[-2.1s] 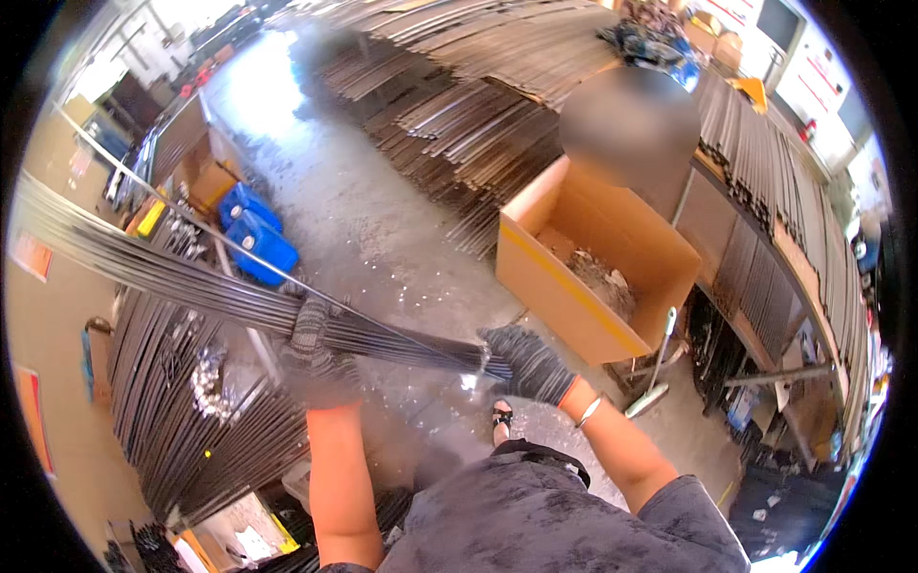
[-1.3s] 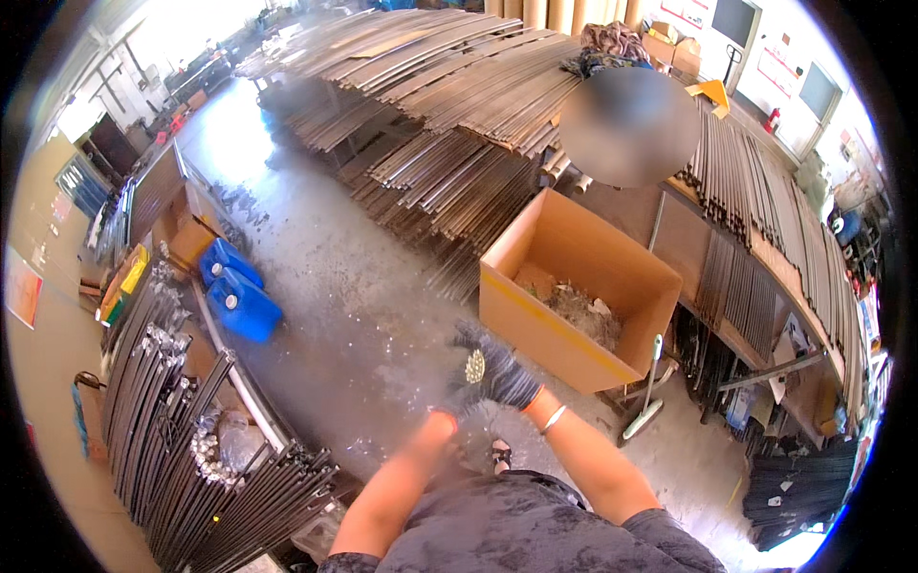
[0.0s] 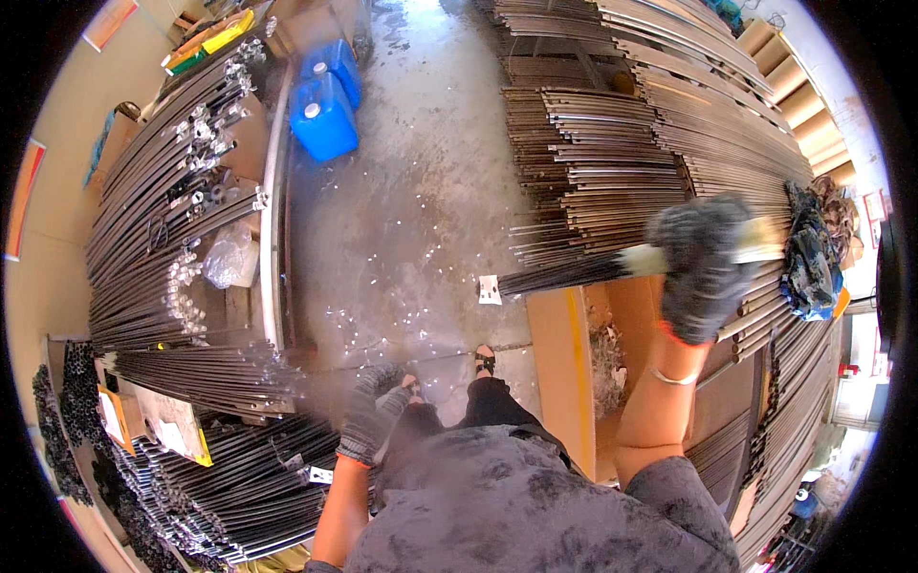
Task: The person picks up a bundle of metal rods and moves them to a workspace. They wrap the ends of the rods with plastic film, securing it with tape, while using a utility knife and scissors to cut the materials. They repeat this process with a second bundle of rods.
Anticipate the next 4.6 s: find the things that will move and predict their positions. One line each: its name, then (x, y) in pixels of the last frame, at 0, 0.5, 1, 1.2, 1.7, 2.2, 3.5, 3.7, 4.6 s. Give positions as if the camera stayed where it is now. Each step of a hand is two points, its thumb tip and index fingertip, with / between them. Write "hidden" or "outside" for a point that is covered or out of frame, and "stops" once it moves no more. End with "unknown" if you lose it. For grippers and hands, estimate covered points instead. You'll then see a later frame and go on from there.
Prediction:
bundle of dark metal rods: (631, 262) (551, 237) (598, 225) (594, 216) (590, 237) (574, 239) hidden hidden hidden
left hand: (404, 394)/(397, 374) (430, 401)/(421, 377) (430, 379)/(422, 355) (426, 378)/(418, 360) (431, 382)/(423, 367) (339, 430)/(334, 415) (177, 435)/(170, 435) stops
right hand: (715, 215)/(706, 214) (565, 197)/(566, 196) (621, 192)/(630, 191) (616, 189)/(624, 190) (629, 212)/(624, 211) (614, 239)/(601, 237) (157, 423)/(151, 420) (135, 412)/(123, 410) (170, 429)/(173, 426)

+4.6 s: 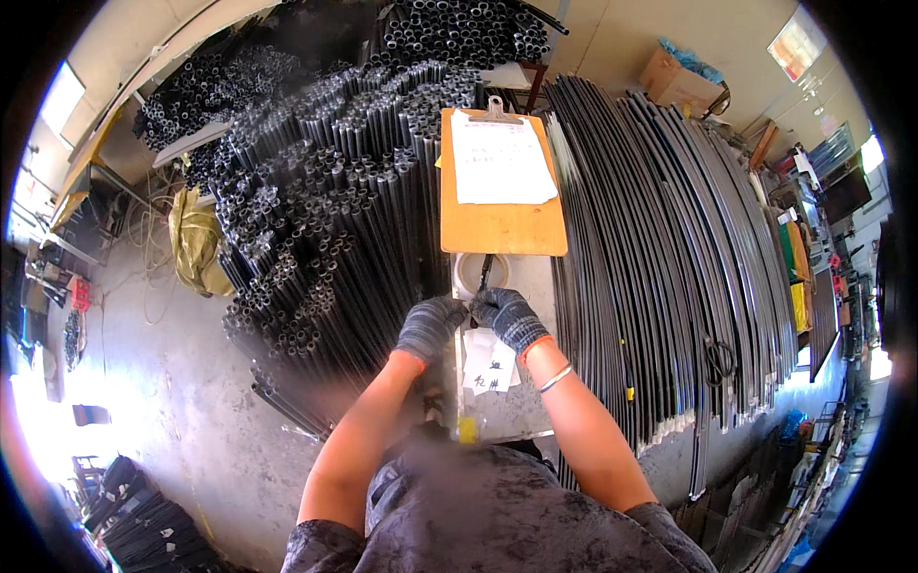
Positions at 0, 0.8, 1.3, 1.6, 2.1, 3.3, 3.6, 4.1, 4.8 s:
strip of clear tape: hidden (473, 293) (403, 303) (335, 265) (398, 289) (324, 315) (373, 340) (451, 335) (418, 328)
left hand: (461, 314)/(460, 309) (464, 303)/(469, 292) (344, 306)/(353, 290) (252, 281)/(258, 272) (424, 301)/(430, 244) (207, 309)/(205, 299) (287, 335)/(272, 314) (438, 351)/(444, 344) (384, 335)/(384, 341)
right hand: (473, 308)/(473, 306) (486, 315)/(486, 296) (451, 304)/(439, 283) (460, 283)/(448, 271) (414, 309)/(403, 286) (487, 291)/(490, 300) (482, 320)/(477, 319) (482, 352)/(475, 340) (489, 334)/(487, 324)

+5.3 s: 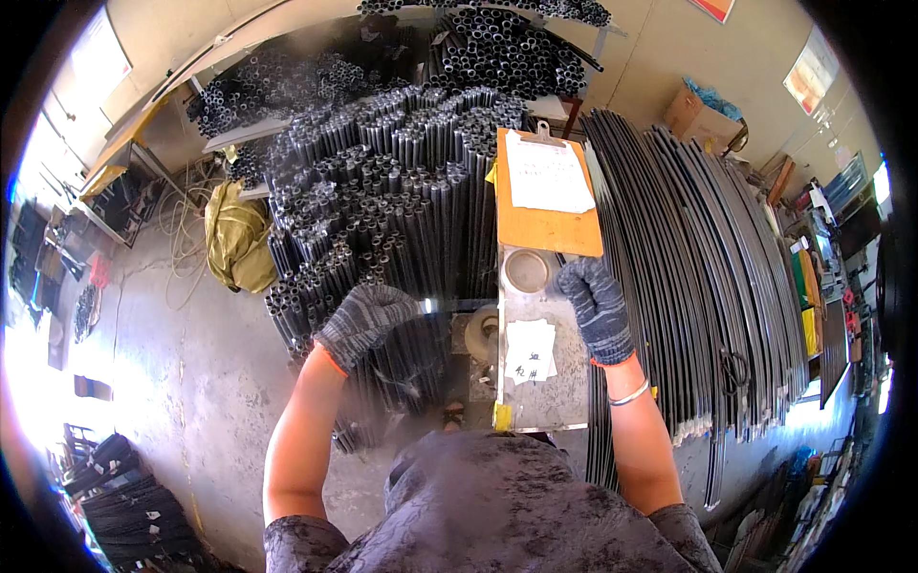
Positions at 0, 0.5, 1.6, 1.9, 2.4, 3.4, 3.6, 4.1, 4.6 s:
strip of clear tape: (456, 305) (454, 308) (495, 323) (505, 333) (509, 333) (460, 319) (455, 324) (473, 338) (469, 336)
left hand: (417, 309)/(417, 312) (428, 314)/(436, 312) (481, 352)/(492, 347) (489, 369)/(510, 358) (491, 352)/(496, 350) (439, 337)/(441, 330) (437, 353)/(447, 342) (482, 368)/(490, 356) (463, 364)/(469, 355)
right hand: (558, 293)/(557, 278) (476, 343)/(470, 326) (506, 336)/(504, 343) (514, 348)/(508, 343) (534, 315)/(533, 323) (493, 333)/(496, 337) (475, 331)/(476, 330) (495, 327)/(497, 333) (568, 236)/(566, 239)

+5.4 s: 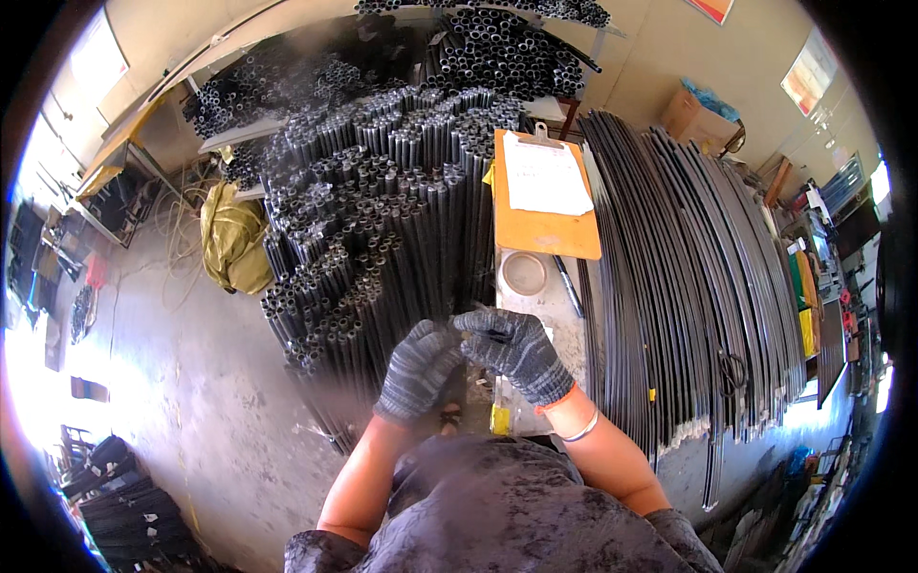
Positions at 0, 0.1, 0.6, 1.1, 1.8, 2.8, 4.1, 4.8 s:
strip of clear tape: (459, 329) (459, 331) (472, 349) (473, 341) (456, 335) hidden (494, 391) hidden
left hand: (458, 353)/(459, 347) (460, 358)/(460, 352) (469, 374)/(467, 367) (475, 356)/(473, 343) (434, 342)/(438, 309) (410, 375)/(415, 384) (489, 385)/(491, 386) (525, 364)/(521, 327)
right hand: (466, 349)/(462, 327) (469, 345)/(465, 329) (482, 343)/(475, 341) (473, 362)/(471, 337) (464, 360)/(464, 346) (473, 316)/(452, 328) (505, 397)/(507, 382) (579, 399)/(581, 394)

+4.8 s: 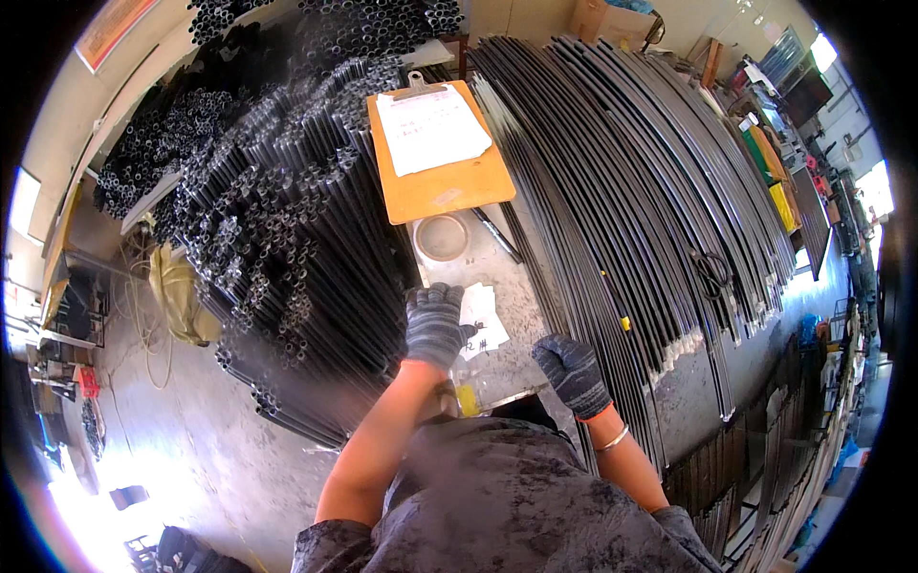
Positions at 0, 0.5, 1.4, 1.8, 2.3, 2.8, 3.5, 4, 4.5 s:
white handwritten paper label: (482, 324) (482, 340) (487, 334) (482, 338) (473, 338) (467, 348) (483, 353) (467, 319) (453, 301)
left hand: (476, 331)/(460, 293) (469, 313)/(465, 306) (487, 320)/(483, 307) (474, 329)/(475, 316) (473, 338)/(476, 318) (399, 323)/(410, 314) (476, 347)/(482, 322) (466, 334)/(450, 332) (462, 324)/(474, 331)
right hand: (541, 355)/(542, 348) (521, 341)/(523, 334) (505, 325)/(509, 319) (497, 329)/(501, 323) (486, 336)/(487, 324) (481, 344)/(481, 333) (492, 302)/(493, 278) (485, 336)/(499, 322) (491, 328)/(491, 326)

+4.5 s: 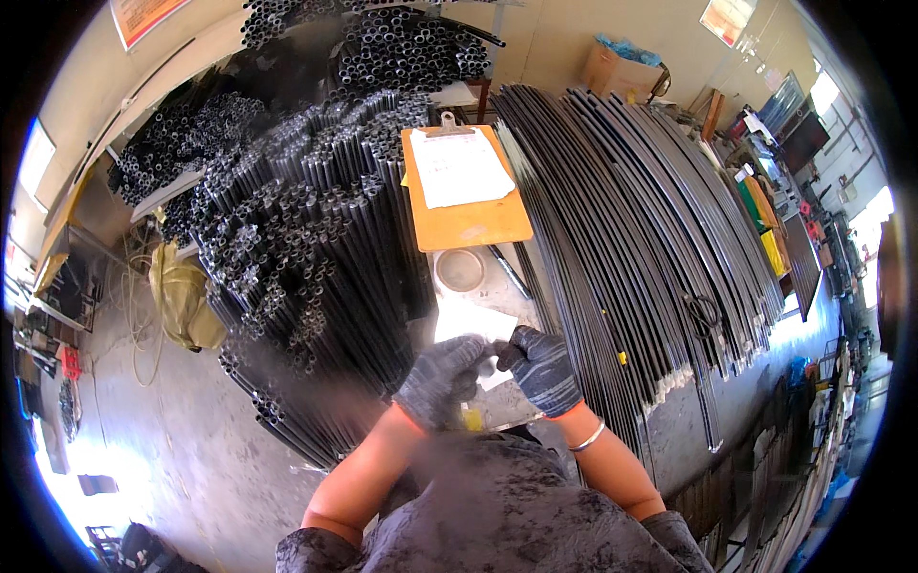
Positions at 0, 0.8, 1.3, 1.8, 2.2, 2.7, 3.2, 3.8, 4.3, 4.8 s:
white handwritten paper label: (476, 324) (482, 350) (482, 352) (502, 374) (490, 360) (489, 361) (490, 354) (494, 363) (495, 392) (502, 404)
left hand: (481, 346)/(492, 354) (480, 359)/(485, 355) (476, 360)/(475, 353) (477, 367)/(481, 367) (485, 350)/(487, 361) (484, 352)/(483, 351) (485, 346)/(482, 345) (494, 336)/(486, 334) (429, 320)/(417, 309) (494, 355)/(519, 368)
right hand: (504, 353)/(504, 351) (498, 354)/(499, 325) (492, 365)/(489, 354) (520, 356)/(523, 348) (490, 375)/(501, 361) (493, 371)/(500, 361) (498, 373)/(503, 367) (503, 345)/(503, 312) (504, 386)/(503, 375) (508, 392)/(508, 384)

